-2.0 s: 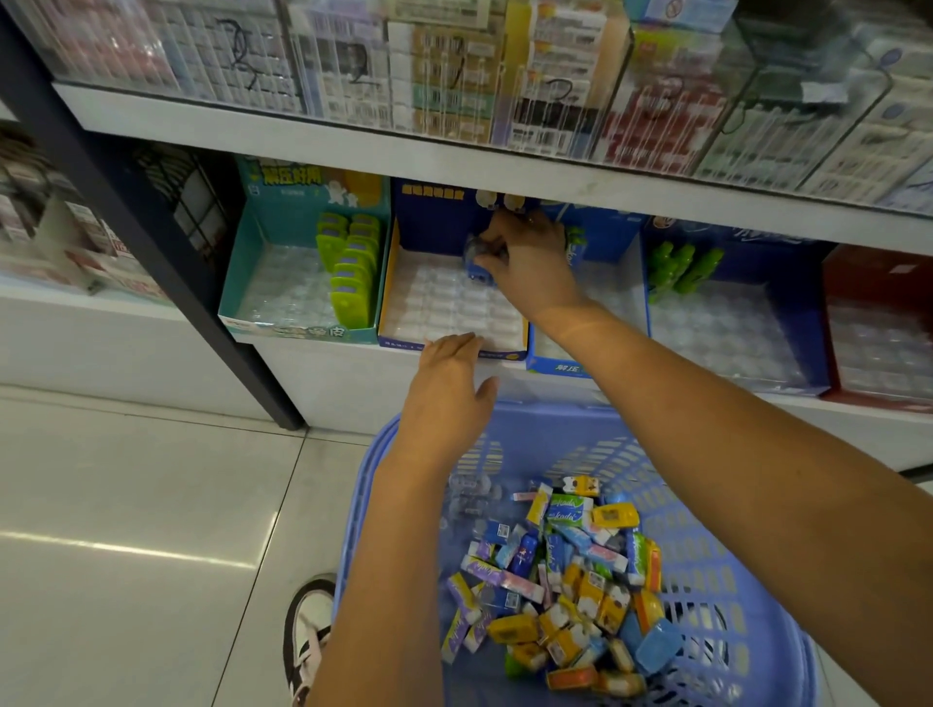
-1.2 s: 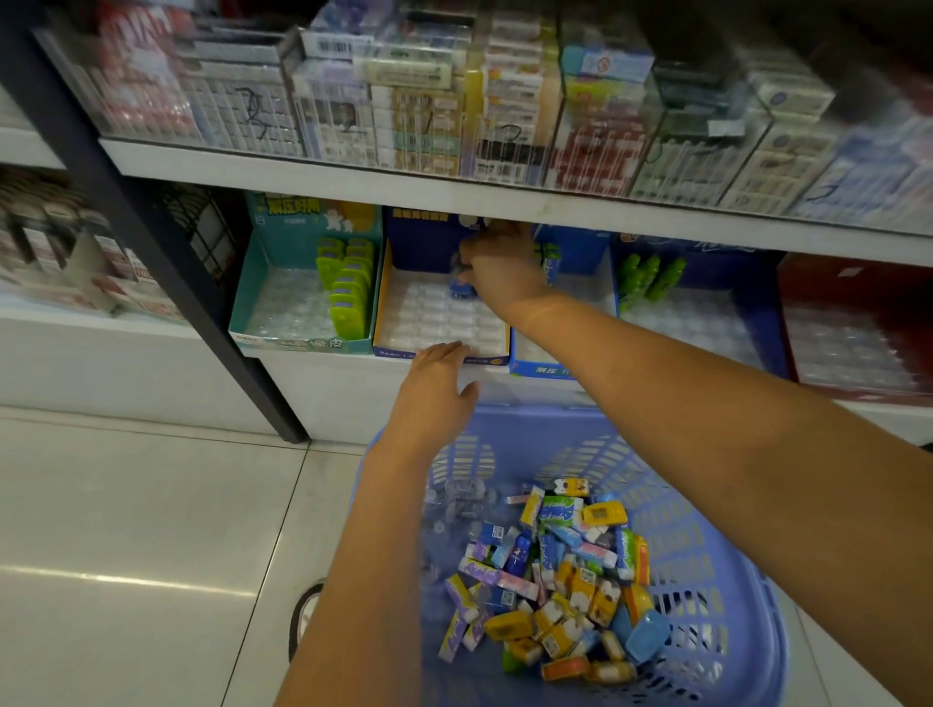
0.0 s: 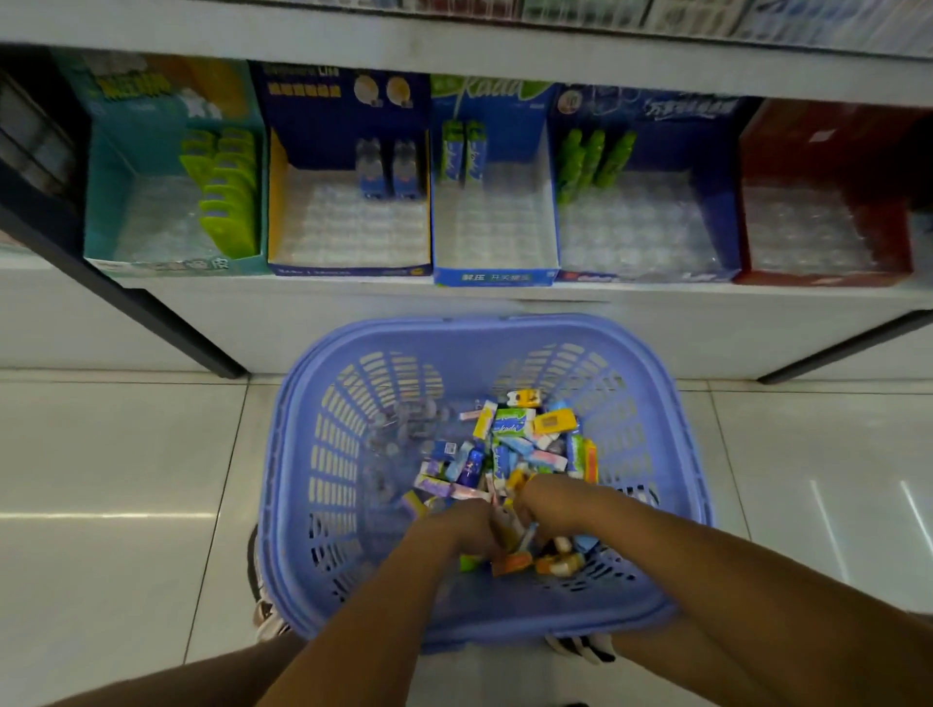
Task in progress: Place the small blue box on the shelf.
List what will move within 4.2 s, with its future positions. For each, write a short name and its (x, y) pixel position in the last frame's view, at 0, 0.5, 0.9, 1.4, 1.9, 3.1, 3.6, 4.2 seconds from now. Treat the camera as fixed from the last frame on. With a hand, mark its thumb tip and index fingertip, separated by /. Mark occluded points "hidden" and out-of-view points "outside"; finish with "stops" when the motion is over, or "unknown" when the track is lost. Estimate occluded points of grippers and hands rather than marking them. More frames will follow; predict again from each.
rounded light blue case: (585, 542) (585, 542) (564, 535) (396, 314) (125, 134) (135, 151) stops
rounded light blue case: (458, 462) (447, 426) (448, 418) (328, 291) (111, 246) (92, 222) (126, 160) (120, 167)
left hand: (499, 554)/(495, 549) (452, 437)/(443, 434) (458, 425)/(451, 418) (319, 289)/(344, 295) (62, 238)/(118, 243) (84, 217)/(75, 209) (173, 251)/(170, 236) (175, 250)/(170, 235)
right hand: (540, 533)/(540, 524) (543, 470)/(545, 466) (580, 528)/(571, 507) (420, 313)/(420, 284) (150, 130)/(152, 91) (53, 138)/(94, 135) (135, 150)/(129, 135) (120, 139)/(132, 135)

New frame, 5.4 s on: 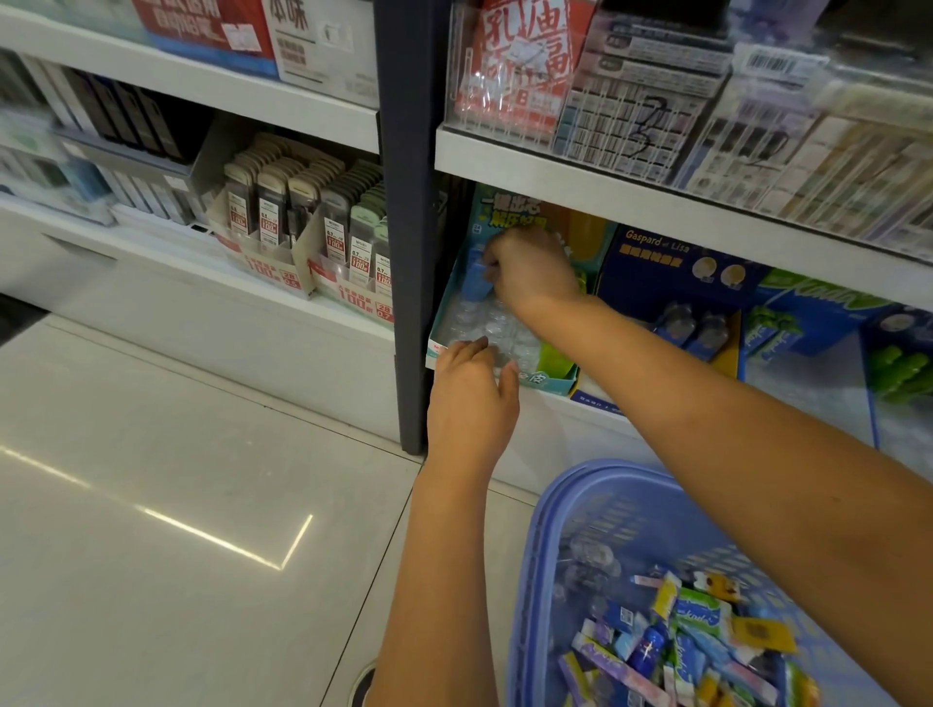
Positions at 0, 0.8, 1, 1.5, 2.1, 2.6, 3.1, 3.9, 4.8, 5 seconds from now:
rounded light blue case: outside outside outside outside outside (768, 664) (678, 618) (696, 546) (441, 369) (432, 375)
rounded light blue case: hidden hidden hidden (787, 621) (787, 621) (787, 621) (778, 606) (756, 569) (472, 281) (473, 283)
left hand: (509, 356)/(491, 338) (510, 359)/(509, 349) (632, 481)/(622, 518) outside outside (752, 646)/(749, 659) (668, 611)/(662, 609) (734, 555)/(742, 564) (455, 346)/(457, 354) (448, 358)/(434, 368)
right hand: (489, 260)/(487, 257) (531, 279)/(525, 269) (685, 470)/(700, 501) outside outside (748, 659)/(786, 695) (779, 625)/(737, 583) (784, 585)/(777, 564) (487, 271)/(485, 256) (494, 272)/(492, 264)

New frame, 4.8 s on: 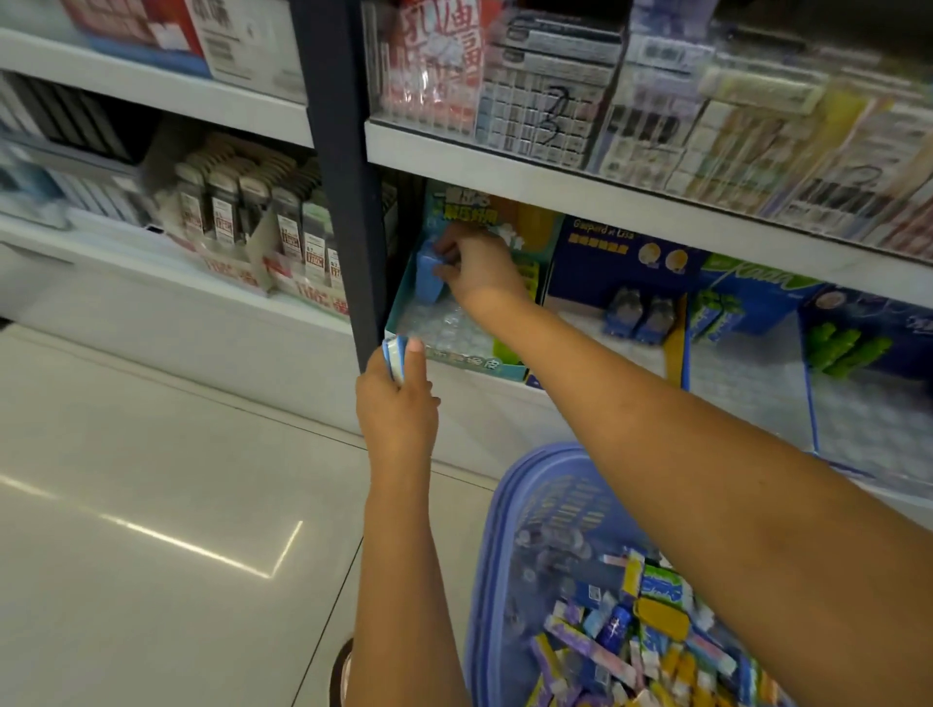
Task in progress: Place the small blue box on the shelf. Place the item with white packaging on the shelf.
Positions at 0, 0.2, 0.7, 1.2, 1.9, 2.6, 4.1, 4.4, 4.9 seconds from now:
rounded light blue case: (395, 359) (387, 366) (391, 356) (407, 342) (418, 289) (416, 292) (425, 292) stops
green and blue gum-style pack: (665, 587) (665, 587) (665, 587) (665, 587) (665, 587) (665, 587) (649, 579) (673, 557) (725, 438)
green and blue gum-style pack: hidden hidden hidden hidden hidden hidden hidden (631, 585) (646, 442)
left hand: (407, 336)/(411, 344) (401, 347)/(391, 359) (398, 350)/(400, 345) (404, 342)/(407, 325) (432, 372)/(417, 332) (431, 367)/(418, 330) (621, 657)/(609, 664) (672, 560)/(679, 578) (716, 441)/(720, 464)
right hand: (441, 264)/(440, 249) (448, 264)/(446, 256) (446, 274)/(448, 275) (428, 286)/(428, 263) (423, 275)/(419, 264) (435, 275)/(430, 271) (653, 596)/(672, 584) (668, 573)/(681, 572) (734, 433)/(747, 425)

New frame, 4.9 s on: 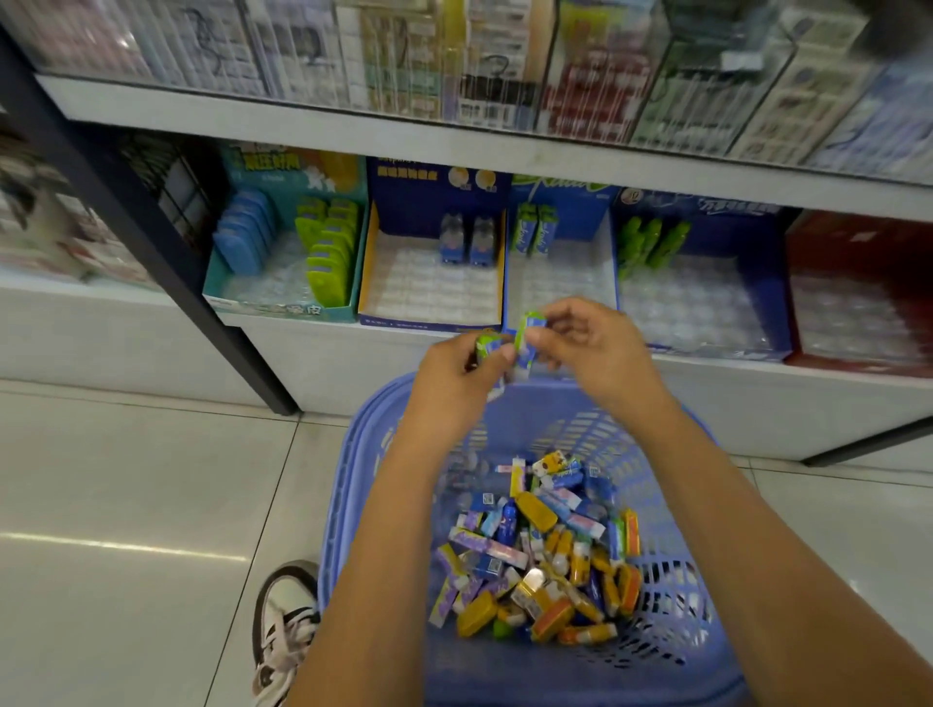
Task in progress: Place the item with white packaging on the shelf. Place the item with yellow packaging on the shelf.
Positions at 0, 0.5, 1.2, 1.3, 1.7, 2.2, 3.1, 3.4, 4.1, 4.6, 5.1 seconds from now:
green and blue gum-style pack: (529, 338) (534, 231) (524, 241) stops
green and blue gum-style pack: (490, 357) (486, 333) (510, 310) (525, 298) (562, 232) (545, 243) stops
rounded yellow case: (535, 510) (535, 510) (535, 510) (535, 510) (535, 510) (535, 510) (542, 514) (539, 510) (430, 356) (243, 298) (252, 300)
rounded yellow case: (553, 620) (553, 620) (553, 620) (553, 620) (553, 620) (553, 620) (553, 620) (554, 613) (510, 408) (277, 194) (285, 217)
left hand: (508, 342)/(514, 361) (496, 331)/(506, 326) (503, 309)/(525, 308) (518, 301)/(540, 303) (568, 344)/(555, 301) (565, 357)/(555, 301) (520, 517)/(542, 486) (529, 511)/(524, 496) (439, 368)/(432, 341) (245, 297)/(256, 298) (249, 301)/(253, 298)
right hand: (526, 331)/(535, 322) (542, 223)/(544, 215) (537, 236)/(537, 228) (538, 261)/(532, 254) (575, 231)/(580, 215) (552, 238)/(552, 233) (591, 568)/(590, 558) (548, 624)/(550, 590) (518, 404)/(522, 381) (285, 190)/(289, 173) (292, 199)/(296, 190)

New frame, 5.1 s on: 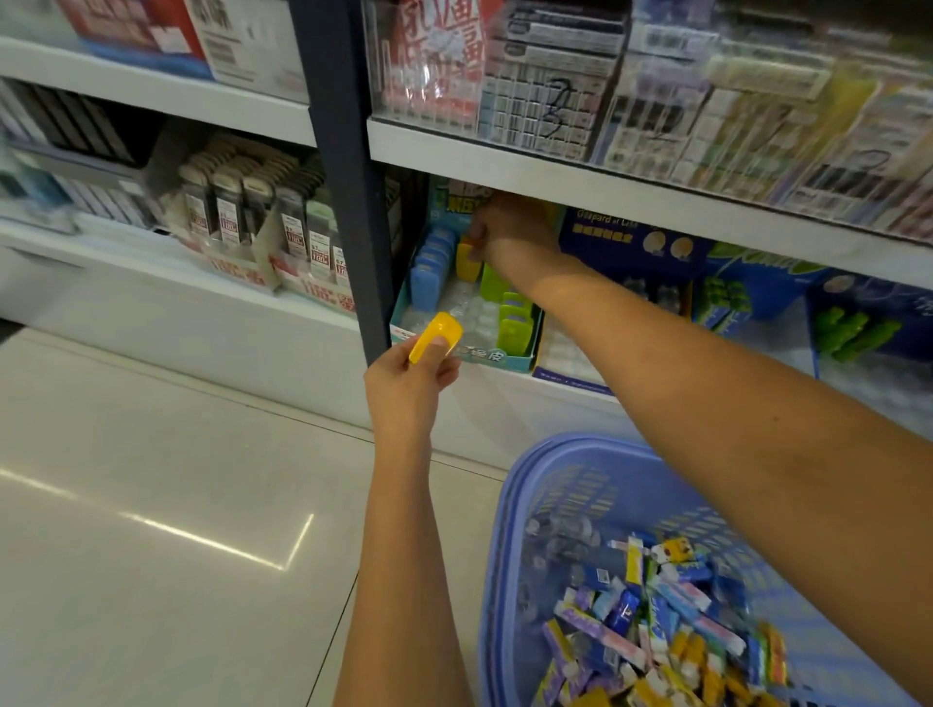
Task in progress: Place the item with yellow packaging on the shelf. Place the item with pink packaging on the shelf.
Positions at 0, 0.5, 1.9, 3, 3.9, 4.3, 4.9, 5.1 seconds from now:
rounded yellow case: (436, 338) (426, 328) (457, 270) stops
light blue and pink pack: hidden hidden hidden hidden hidden (731, 514) (654, 300) (740, 309)
light blue and pink pack: hidden hidden hidden hidden (630, 551) (666, 527) (554, 375) (572, 372)
left hand: (438, 340)/(436, 336) (427, 330)/(426, 320) (454, 333)/(456, 329) (605, 636)/(592, 625) (653, 542)/(659, 561) (711, 528)/(715, 530) (556, 333)/(571, 377) (572, 349)/(594, 364)
right hand: (479, 244)/(480, 235) (482, 237)/(477, 254) (472, 253)/(471, 219) (625, 642)/(648, 656) (724, 636)/(748, 640) (729, 512)/(718, 487) (675, 280)/(672, 278) (764, 281)/(752, 280)

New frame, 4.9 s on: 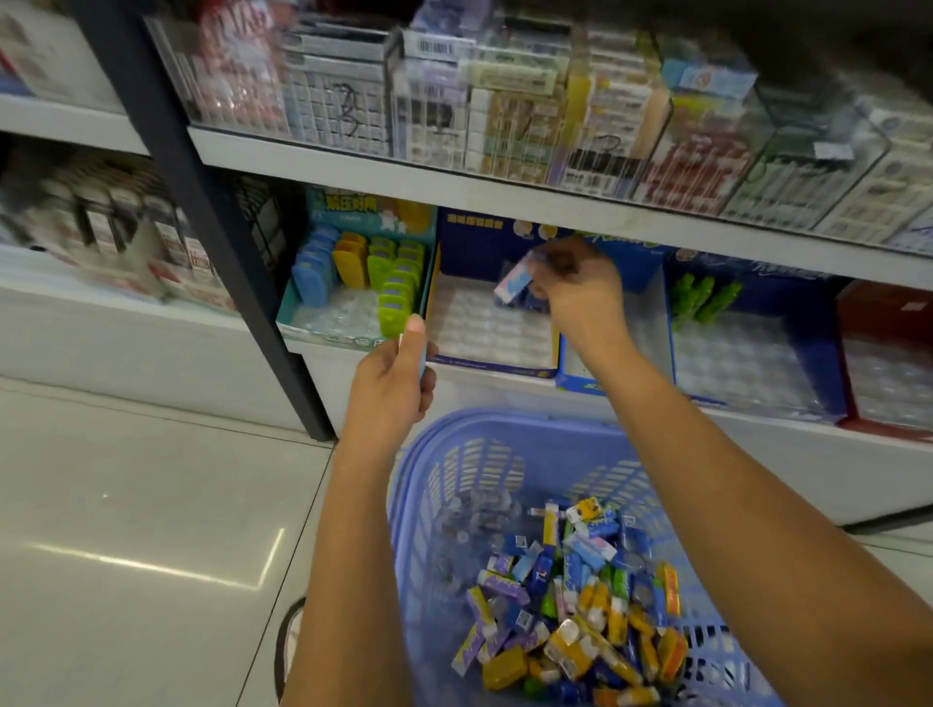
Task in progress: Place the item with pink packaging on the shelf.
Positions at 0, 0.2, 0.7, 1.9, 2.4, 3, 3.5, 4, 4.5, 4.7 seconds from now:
light blue and pink pack: (516, 278) (596, 282) (637, 277) stops
light blue and pink pack: (421, 354) (441, 350) (552, 348) (645, 286) (621, 287) stops
light blue and pink pack: hidden hidden hidden hidden (614, 541) (614, 541) (585, 543) (602, 529) (641, 432) (679, 339)
light blue and pink pack with white end: hidden hidden hidden hidden hidden hidden hidden (561, 510) (599, 445) (592, 410)
left hand: (413, 315)/(436, 354) (437, 329)/(456, 340) (550, 350)/(557, 347) (634, 360)/(618, 327) (630, 394)/(621, 347) (581, 503)/(576, 512) (541, 625)/(530, 623) (580, 513)/(587, 526) (616, 435)/(621, 440) (602, 385)/(622, 387)
right hand: (533, 259)/(533, 257) (615, 255)/(607, 255) (655, 262)/(654, 269) (656, 276)/(656, 276) (625, 275)/(622, 270) (616, 462)/(636, 475) (585, 556)/(597, 526) (584, 548)/(583, 512) (625, 446)/(633, 427) (661, 347)/(666, 318)

